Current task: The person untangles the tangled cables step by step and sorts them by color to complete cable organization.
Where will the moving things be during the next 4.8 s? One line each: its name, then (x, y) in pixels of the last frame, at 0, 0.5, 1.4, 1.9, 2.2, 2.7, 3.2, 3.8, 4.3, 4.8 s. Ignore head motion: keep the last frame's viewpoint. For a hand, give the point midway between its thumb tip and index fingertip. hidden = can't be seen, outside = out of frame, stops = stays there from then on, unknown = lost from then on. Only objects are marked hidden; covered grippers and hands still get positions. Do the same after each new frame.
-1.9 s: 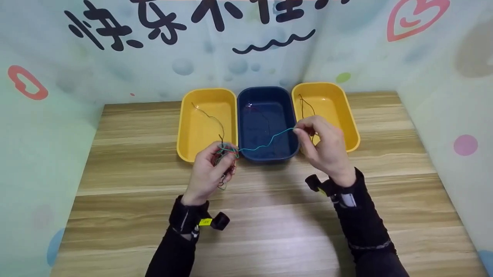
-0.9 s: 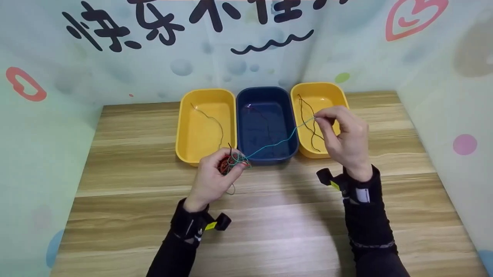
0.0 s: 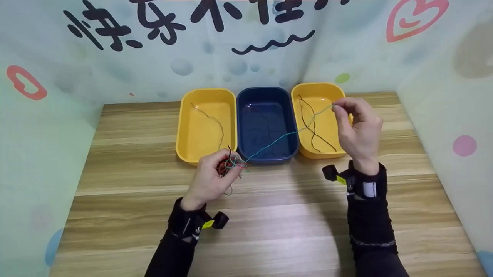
tangled bundle of colored wires: (230, 164) (219, 160) (189, 145) (173, 146) (168, 148) (155, 147) stops
green wire: (287, 135) (282, 131) (272, 122) (253, 125) (265, 128) (287, 108) (272, 100) (240, 108) (221, 120) (208, 122)
left hand: (241, 159) (230, 156) (198, 134) (170, 129) (160, 130) (148, 130) stops
right hand: (333, 100) (338, 97) (336, 99) (315, 110) (315, 110) (343, 96) (343, 91) (298, 78) (252, 87) (233, 87)

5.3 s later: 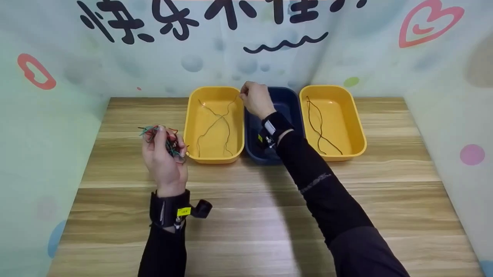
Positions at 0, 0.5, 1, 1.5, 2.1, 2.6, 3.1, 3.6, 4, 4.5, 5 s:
tangled bundle of colored wires: (167, 141) (168, 140) (169, 140) (169, 141) (180, 142) (198, 144) (221, 147) (238, 156) (248, 162) (256, 168) (257, 169)
left hand: (162, 124) (164, 124) (165, 124) (166, 124) (176, 124) (200, 128) (229, 138) (248, 148) (255, 155) (262, 161) (263, 163)
right hand: (239, 89) (238, 92) (245, 95) (247, 94) (270, 89) (285, 117) (294, 139) (294, 145) (286, 156) (276, 167) (269, 171)

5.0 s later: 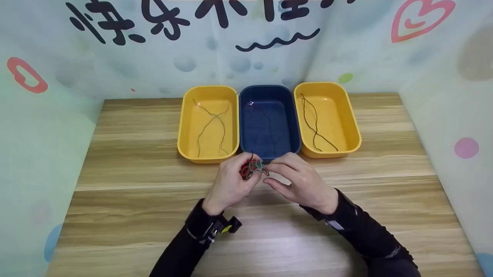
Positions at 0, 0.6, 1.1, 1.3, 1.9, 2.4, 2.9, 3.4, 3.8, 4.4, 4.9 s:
tangled bundle of colored wires: (251, 168) (248, 165) (240, 159) (236, 159) (233, 156) (229, 153) (206, 144) (201, 144) (204, 148) (219, 156) (230, 167)
long green wire: hidden (258, 163) (259, 163) (258, 163) (258, 165) (257, 166) (250, 168) (250, 158) (258, 151) (273, 144) (281, 143)
left hand: (257, 161) (257, 158) (249, 153) (245, 151) (241, 148) (238, 145) (217, 136) (208, 135) (213, 140) (226, 150) (233, 164)
right hand: (263, 169) (265, 162) (268, 161) (269, 162) (272, 162) (275, 165) (277, 179) (287, 171) (303, 154) (318, 133) (327, 123)

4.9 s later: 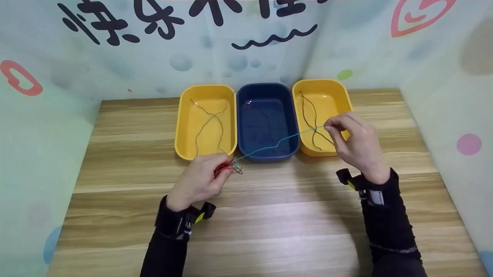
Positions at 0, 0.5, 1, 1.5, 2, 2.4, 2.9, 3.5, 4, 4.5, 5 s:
tangled bundle of colored wires: (226, 168) (232, 176) (232, 177) (228, 175) (221, 172) (217, 170) (209, 166) (194, 155) (193, 155) (170, 145) (169, 143)
long green wire: (278, 142) (284, 144) (286, 145) (288, 144) (287, 143) (285, 141) (285, 137) (278, 132) (279, 131) (340, 108) (323, 90)
left hand: (229, 164) (236, 173) (234, 175) (231, 172) (225, 170) (219, 168) (212, 164) (200, 152) (199, 151) (177, 139) (176, 136)
right hand: (325, 121) (331, 114) (335, 112) (338, 112) (342, 111) (349, 109) (357, 105) (357, 106) (362, 105) (385, 97) (384, 93)

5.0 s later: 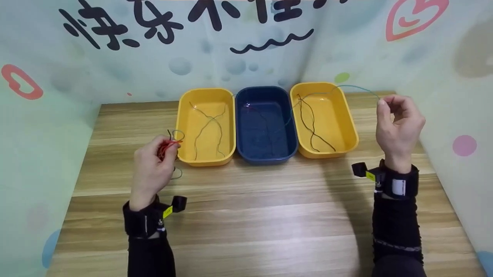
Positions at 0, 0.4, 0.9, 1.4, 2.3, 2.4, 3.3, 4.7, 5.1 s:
tangled bundle of colored wires: (169, 146) (169, 146) (168, 147) (168, 146) (170, 147) (170, 147) (170, 147) (179, 147) (188, 149)
long green wire: (320, 93) (282, 92) (234, 95) (215, 105) (209, 117) (208, 117) (187, 124) (186, 135) (174, 134)
left hand: (176, 139) (176, 139) (176, 140) (176, 140) (177, 140) (177, 140) (178, 140) (185, 140) (195, 142)
right hand: (379, 96) (349, 89) (292, 86) (254, 108) (229, 131) (227, 133) (207, 146) (219, 142) (246, 134)

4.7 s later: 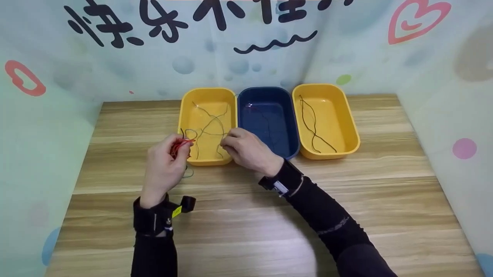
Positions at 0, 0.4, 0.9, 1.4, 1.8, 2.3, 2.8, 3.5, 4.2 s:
tangled bundle of colored wires: (182, 145) (191, 147) (223, 160) (238, 170) (241, 175) (240, 174) (238, 172) (236, 171) (229, 169)
long green wire: (190, 134) (178, 132) stops
left hand: (188, 138) (198, 141) (230, 154) (243, 164) (244, 169) (242, 169) (242, 167) (240, 165) (236, 161)
right hand: (221, 141) (249, 133) (267, 139) (254, 154) (247, 159) (248, 162) (253, 161) (260, 158) (266, 155)

